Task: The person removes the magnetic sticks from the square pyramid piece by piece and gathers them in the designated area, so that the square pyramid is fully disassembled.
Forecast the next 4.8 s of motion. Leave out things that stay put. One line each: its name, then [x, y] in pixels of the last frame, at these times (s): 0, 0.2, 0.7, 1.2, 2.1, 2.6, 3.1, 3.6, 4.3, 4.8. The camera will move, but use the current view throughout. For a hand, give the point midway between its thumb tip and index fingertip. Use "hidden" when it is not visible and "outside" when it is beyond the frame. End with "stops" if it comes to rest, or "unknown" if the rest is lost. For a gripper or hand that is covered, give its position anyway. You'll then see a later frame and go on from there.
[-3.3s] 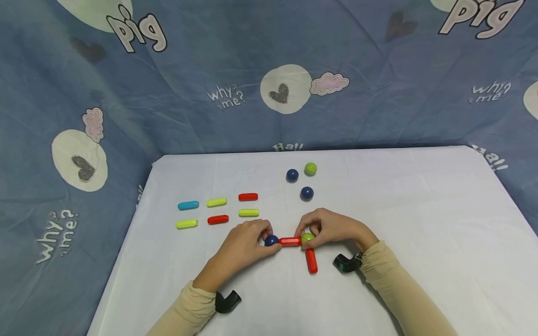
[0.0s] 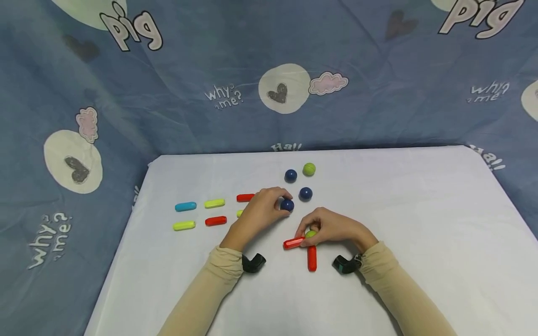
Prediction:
red magnetic stick: [293, 243] [293, 243] [293, 243] [293, 242] [289, 242] [288, 243] [260, 247] [193, 246] [186, 244] [185, 245]
left hand: [283, 206] [283, 205] [285, 204] [283, 204] [283, 244] [281, 245] [254, 248] [190, 248] [183, 247] [184, 244]

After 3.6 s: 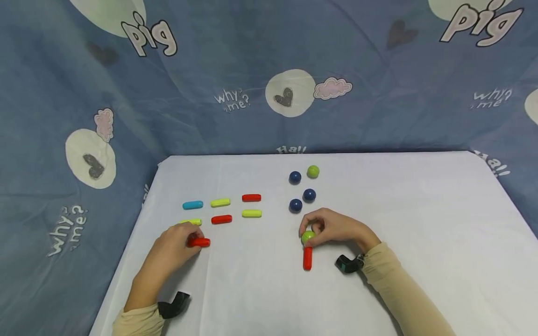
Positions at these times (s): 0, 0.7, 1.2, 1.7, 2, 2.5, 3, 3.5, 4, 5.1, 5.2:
red magnetic stick: [308, 259] [307, 258] [304, 257] [296, 250] [290, 245] [288, 243] [287, 242] [258, 241] [223, 237] stops
left hand: [196, 245] [189, 244] [190, 241] [247, 251] [274, 244] [284, 243] [282, 243] [253, 241] [219, 238] stops

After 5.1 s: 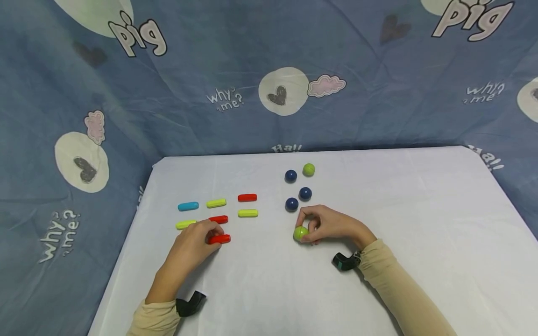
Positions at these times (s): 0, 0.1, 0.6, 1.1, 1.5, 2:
green magnetic ball: [301, 233] [301, 231] [324, 192] [323, 193] [320, 191] [319, 193]
right hand: [293, 234] [295, 231] [315, 192] stops

